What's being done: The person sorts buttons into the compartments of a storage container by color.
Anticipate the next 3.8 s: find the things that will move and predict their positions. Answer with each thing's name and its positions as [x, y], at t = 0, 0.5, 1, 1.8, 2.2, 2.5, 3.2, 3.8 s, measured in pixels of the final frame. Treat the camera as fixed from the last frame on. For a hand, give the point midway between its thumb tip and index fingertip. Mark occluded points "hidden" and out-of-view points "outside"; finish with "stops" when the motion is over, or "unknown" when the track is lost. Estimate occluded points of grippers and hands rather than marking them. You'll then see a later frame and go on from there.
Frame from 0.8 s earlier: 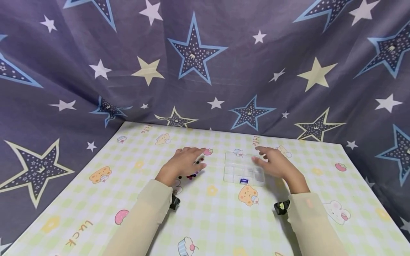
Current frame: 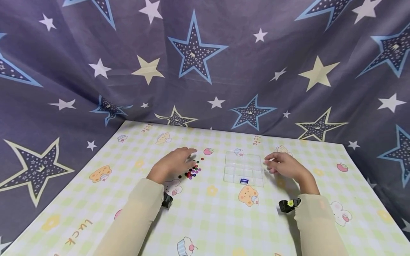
blue button: hidden hidden [187, 164] [187, 164] [187, 164] [186, 164] [196, 159] [212, 160]
left hand: [192, 156] [190, 159] [181, 161] [182, 164] [181, 164] [180, 164] [190, 160] [205, 160]
right hand: [259, 161] [261, 171] [262, 174] stops

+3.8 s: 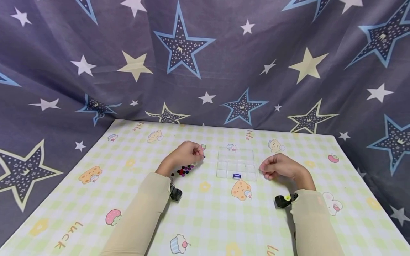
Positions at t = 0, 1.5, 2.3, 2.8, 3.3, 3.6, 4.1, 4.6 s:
blue button: [204, 156] [223, 160] [221, 163] stops
left hand: [197, 157] [216, 161] [211, 158] [195, 153] [180, 154] [176, 157] [176, 160] [177, 161]

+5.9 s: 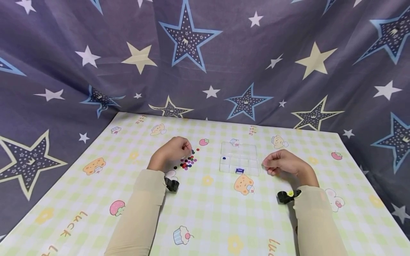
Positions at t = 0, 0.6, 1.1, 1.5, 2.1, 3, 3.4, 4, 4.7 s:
blue button: [192, 151] [212, 151] [221, 154] [228, 161] stops
left hand: [186, 151] [204, 151] [213, 153] [215, 153] [203, 147] [183, 165] stops

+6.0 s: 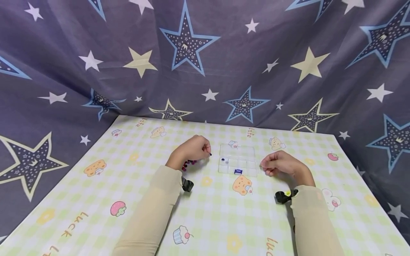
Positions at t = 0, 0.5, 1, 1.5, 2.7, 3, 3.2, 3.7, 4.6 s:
blue button: [210, 154] [222, 155] [226, 156] [225, 160] stops
left hand: [203, 154] [214, 155] [219, 155] [217, 153] [184, 148] [182, 150] [182, 152] [183, 153] [179, 155]

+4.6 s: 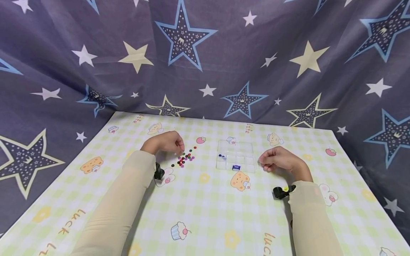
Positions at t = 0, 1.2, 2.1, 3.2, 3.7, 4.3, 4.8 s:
green button: [184, 153] [190, 151] [213, 155] [219, 161] stops
left hand: [177, 152] [183, 153] [206, 154] [197, 154] [185, 154] [183, 157] [183, 157]

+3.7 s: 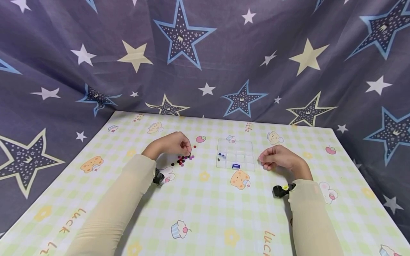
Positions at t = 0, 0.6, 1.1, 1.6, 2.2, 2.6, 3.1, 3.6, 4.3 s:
green button: [190, 150] [190, 150] [190, 150] [190, 150] [202, 153] [214, 155] [225, 157] [219, 161] [219, 161]
left hand: [184, 153] [183, 156] [183, 156] [182, 156] [194, 153] [207, 154] [216, 156] [214, 156] [190, 151]

